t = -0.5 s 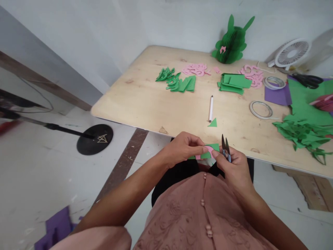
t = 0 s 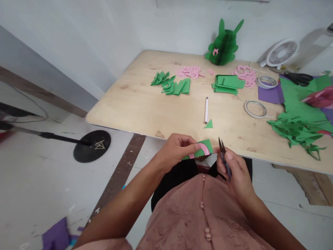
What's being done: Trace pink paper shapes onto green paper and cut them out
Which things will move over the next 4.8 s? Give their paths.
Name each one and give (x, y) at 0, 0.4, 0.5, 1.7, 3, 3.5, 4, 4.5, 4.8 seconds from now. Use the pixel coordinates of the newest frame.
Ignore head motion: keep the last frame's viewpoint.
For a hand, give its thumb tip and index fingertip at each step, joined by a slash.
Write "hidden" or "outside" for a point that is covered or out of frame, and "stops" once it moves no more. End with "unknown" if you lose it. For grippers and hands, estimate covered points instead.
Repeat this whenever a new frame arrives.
green paper with pink template: (202, 149) (208, 151) (208, 152) (212, 140) stops
left hand: (203, 147)/(202, 152) (209, 150)/(208, 156) (210, 150)/(208, 156) (217, 139)/(212, 144) stops
right hand: (224, 152)/(212, 154) (211, 155)/(209, 156) (211, 153)/(209, 158) (226, 150)/(213, 159) (223, 147)/(211, 158) stops

